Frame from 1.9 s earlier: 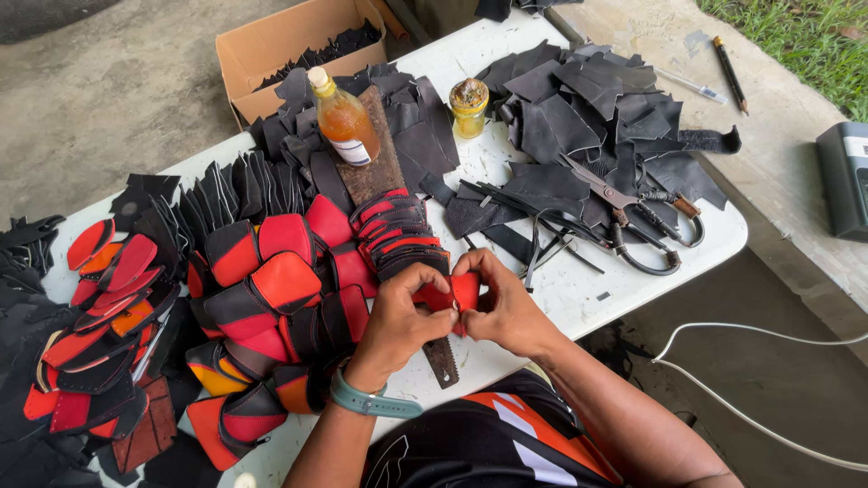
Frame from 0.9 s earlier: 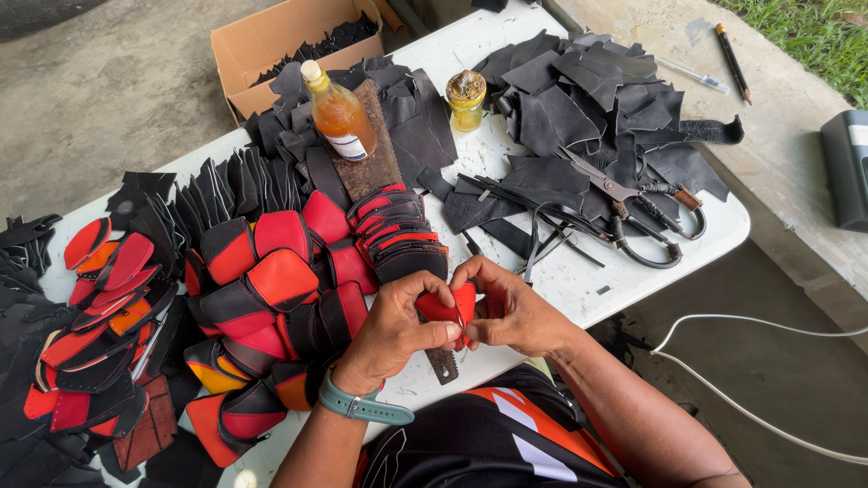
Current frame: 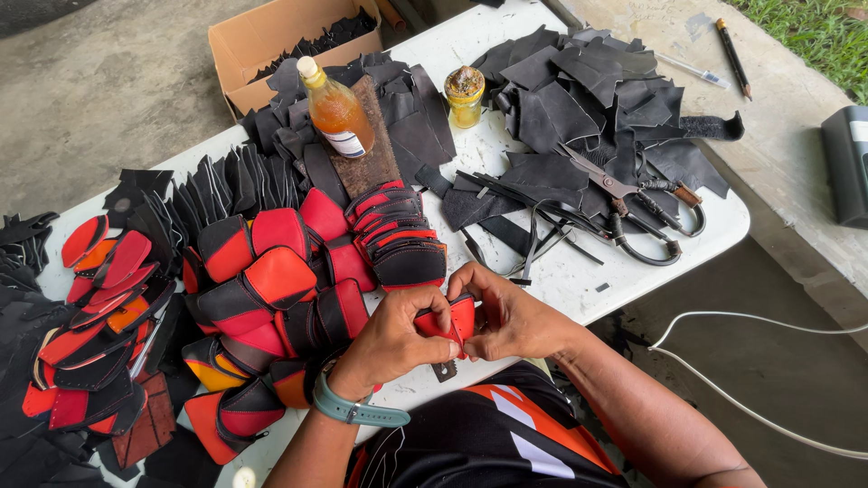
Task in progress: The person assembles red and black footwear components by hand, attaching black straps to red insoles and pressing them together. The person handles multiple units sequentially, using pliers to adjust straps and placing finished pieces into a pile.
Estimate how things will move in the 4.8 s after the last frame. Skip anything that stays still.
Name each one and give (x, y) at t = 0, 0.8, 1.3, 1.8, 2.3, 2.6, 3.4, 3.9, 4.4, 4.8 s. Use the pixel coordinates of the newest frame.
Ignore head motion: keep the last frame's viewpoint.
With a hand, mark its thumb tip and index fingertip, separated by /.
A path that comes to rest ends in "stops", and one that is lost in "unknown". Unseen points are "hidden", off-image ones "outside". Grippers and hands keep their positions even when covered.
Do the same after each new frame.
red and black leather piece: (450, 323) (449, 329) (446, 279) (448, 298) (443, 300) (445, 282) (455, 352) (473, 336) (455, 333) (456, 338)
left hand: (454, 350)/(442, 336) (453, 331)/(451, 307) (431, 285)/(421, 272) (444, 300)/(453, 283) (436, 310)/(436, 281) (455, 322)/(438, 268) (460, 356)/(453, 342) (474, 344)/(467, 331) (452, 336)/(452, 329) (457, 363)/(449, 340)
right hand: (469, 355)/(452, 300) (455, 332)/(449, 298) (464, 300)/(453, 269) (464, 298)/(458, 286) (468, 307)/(445, 285) (478, 301)/(452, 248) (517, 404)/(467, 332) (482, 347)/(482, 325) (474, 337)/(458, 300) (478, 357)/(464, 312)

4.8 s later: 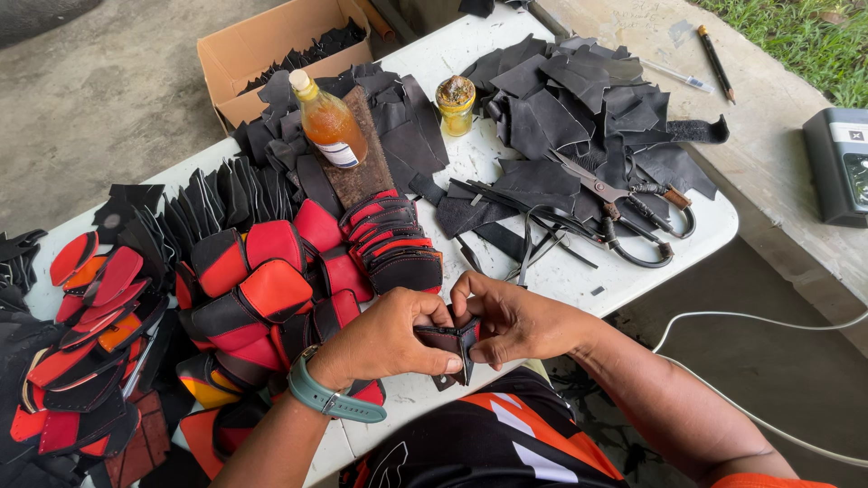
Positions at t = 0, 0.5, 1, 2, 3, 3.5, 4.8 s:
red and black leather piece: (453, 346) (450, 342) (448, 335) (437, 322) (432, 294) (430, 300) (427, 323)
left hand: (455, 371)/(446, 347) (453, 372)/(440, 339) (447, 349)/(446, 338) (439, 353)/(438, 306) (425, 300)/(419, 267) (441, 308)/(429, 278) (426, 344)/(422, 297)
right hand: (476, 364)/(461, 319) (470, 365)/(463, 320) (470, 339)/(464, 302) (457, 351)/(453, 291) (450, 298)/(444, 264) (453, 309)/(444, 273) (453, 346)/(442, 302)

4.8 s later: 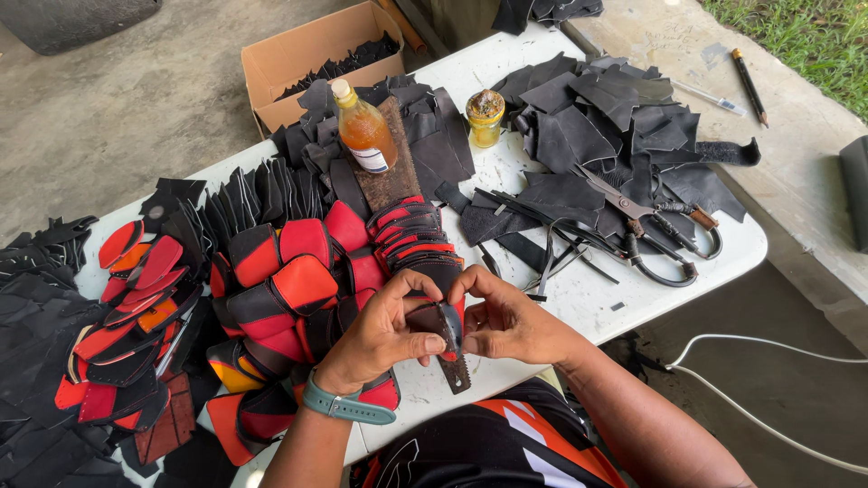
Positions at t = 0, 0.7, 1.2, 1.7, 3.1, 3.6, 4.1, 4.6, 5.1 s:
red and black leather piece: (441, 324) (444, 308) (444, 302) (454, 314) (449, 370) (497, 320) (491, 345) (506, 307) (526, 283)
thin black leather strap: hidden hidden hidden hidden (513, 253) (510, 267) (554, 205) (510, 227) (713, 104)
bunch of black leather strips: (553, 258) (553, 258) (553, 258) (553, 258) (527, 254) (528, 270) (528, 310) (545, 282) (594, 237)
left hand: (439, 345)/(437, 299) (417, 279)/(429, 260) (441, 297)/(436, 269) (462, 334)/(440, 272) (456, 322)/(457, 322) (506, 270)/(508, 276) (502, 298)/(505, 297) (509, 258)/(514, 256) (545, 236)/(537, 233)
right hand: (465, 348)/(455, 305) (468, 324)/(449, 278) (457, 302)/(451, 276) (471, 315)/(453, 278) (523, 264)/(526, 256) (524, 273)/(524, 264) (567, 199)/(569, 195) (528, 251)/(531, 240) (710, 121)/(707, 124)

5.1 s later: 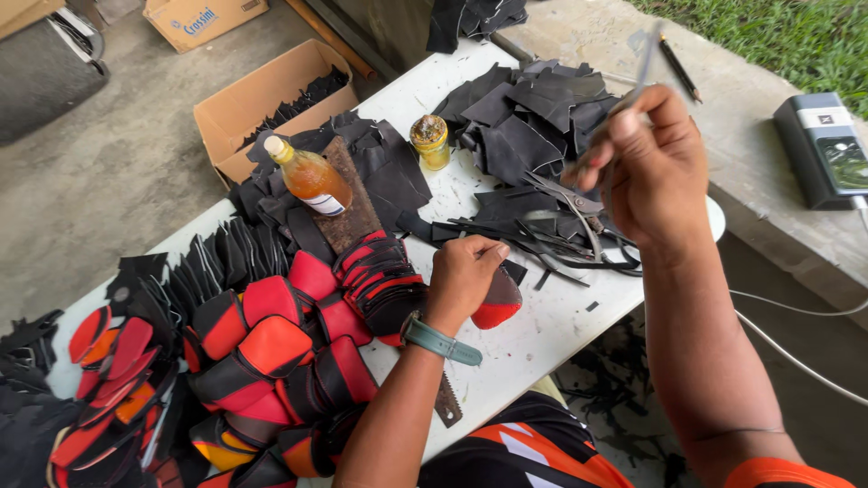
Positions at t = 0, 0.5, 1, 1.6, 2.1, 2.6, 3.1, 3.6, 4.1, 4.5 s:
red and black leather piece: (496, 297) (424, 280) (417, 266) (406, 287) (398, 286) (396, 291) (392, 291) (391, 295) (391, 303) (387, 304)
thin black leather strap: (627, 102) (443, 247) (449, 234) (450, 261) (458, 257) (449, 266) (429, 270) (440, 265) (426, 278) (451, 266)
left hand: (506, 247)/(498, 245) (406, 229)/(418, 227) (387, 275)/(390, 252) (392, 292)/(377, 279) (354, 296)/(378, 290) (386, 307)/(384, 288) (394, 311)/(381, 297) (396, 314)/(379, 306) (396, 316)/(375, 308) (394, 320)/(374, 316)
right hand: (627, 119)/(626, 121) (482, 269)/(472, 266) (488, 283)/(484, 280) (476, 288)/(478, 279) (431, 290)/(443, 254) (421, 294)/(435, 257) (432, 275)/(421, 282) (418, 288)/(419, 276) (411, 292)/(414, 285) (426, 293)/(427, 285)

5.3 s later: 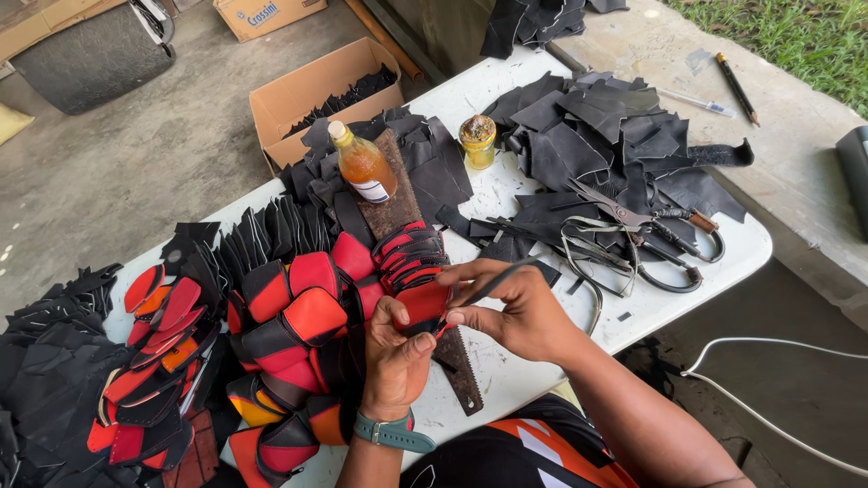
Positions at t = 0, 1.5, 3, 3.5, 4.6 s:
red and black leather piece: (422, 308) (429, 337) (424, 395) (430, 376) (452, 351)
thin black leather strap: (477, 291) (463, 312) (445, 394) (450, 376) hidden
left hand: (426, 340)/(402, 318) (430, 362)/(403, 338) (395, 387)/(397, 372) (397, 432)/(405, 371) (452, 399)/(457, 314)
right hand: (455, 319)/(454, 308) (462, 318)/(461, 310) (460, 380)/(468, 369) (477, 354)/(458, 333) (463, 394)/(440, 311)

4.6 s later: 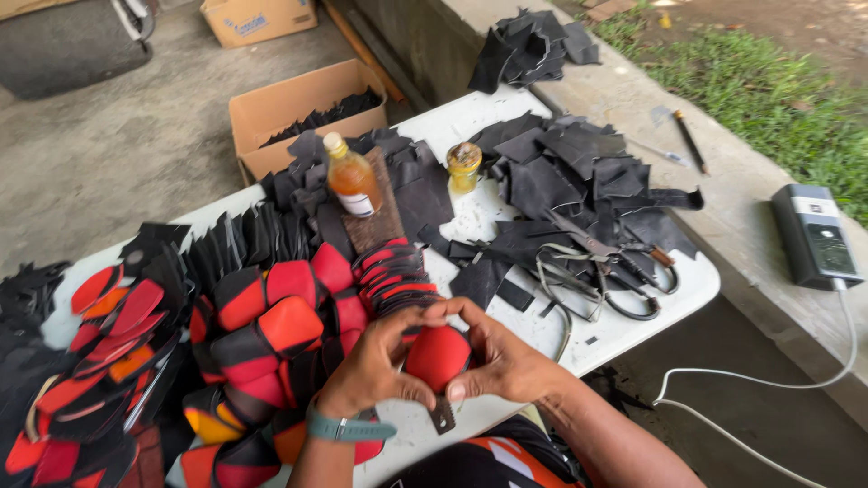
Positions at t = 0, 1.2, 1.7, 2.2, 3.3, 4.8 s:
red and black leather piece: (437, 357) (445, 347) (429, 348) (437, 344) (470, 335) (490, 354)
thin black leather strap: hidden (456, 331) (437, 327) (444, 332) (492, 318) (494, 341)
large metal scissors: (604, 253) (604, 253) (594, 245) (639, 216) (589, 327) (626, 236)
left hand: (434, 403)/(442, 321) (463, 375)/(445, 322) (451, 376)/(428, 322) (456, 379)/(436, 325) (466, 362)/(479, 318) (499, 369)/(494, 353)
right hand: (447, 398)/(427, 317) (517, 313)/(515, 283) (602, 272)/(590, 242) (654, 244)/(668, 228) (586, 342)/(602, 315) (615, 262)/(639, 216)

